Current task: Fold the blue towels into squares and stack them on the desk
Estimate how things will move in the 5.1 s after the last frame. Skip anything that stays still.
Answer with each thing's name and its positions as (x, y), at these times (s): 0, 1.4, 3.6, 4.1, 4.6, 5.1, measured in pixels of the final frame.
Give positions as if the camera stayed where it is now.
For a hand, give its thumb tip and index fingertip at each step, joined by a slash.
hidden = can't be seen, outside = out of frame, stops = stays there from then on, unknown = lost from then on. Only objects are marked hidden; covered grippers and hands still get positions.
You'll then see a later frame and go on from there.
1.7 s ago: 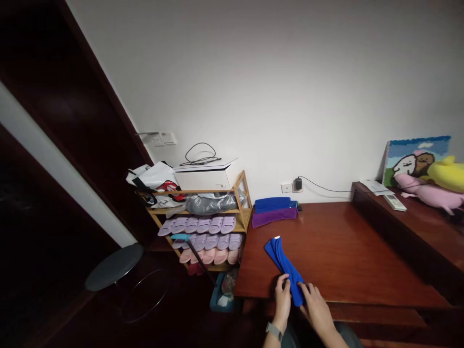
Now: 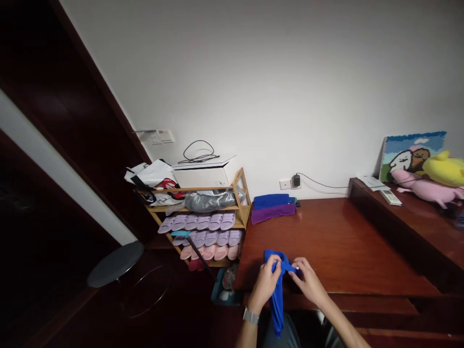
blue towel with white tag: (278, 280) (295, 276) (305, 244) (310, 255) (310, 259) (314, 258)
left hand: (280, 261)/(283, 261) (294, 246)/(292, 241) (248, 254)/(246, 257) (245, 272)/(246, 273) (241, 269)/(244, 266) (261, 242)/(260, 232)
right hand: (291, 269)/(290, 269) (294, 236)/(302, 242) (379, 258)/(377, 257) (392, 276)/(389, 277) unknown

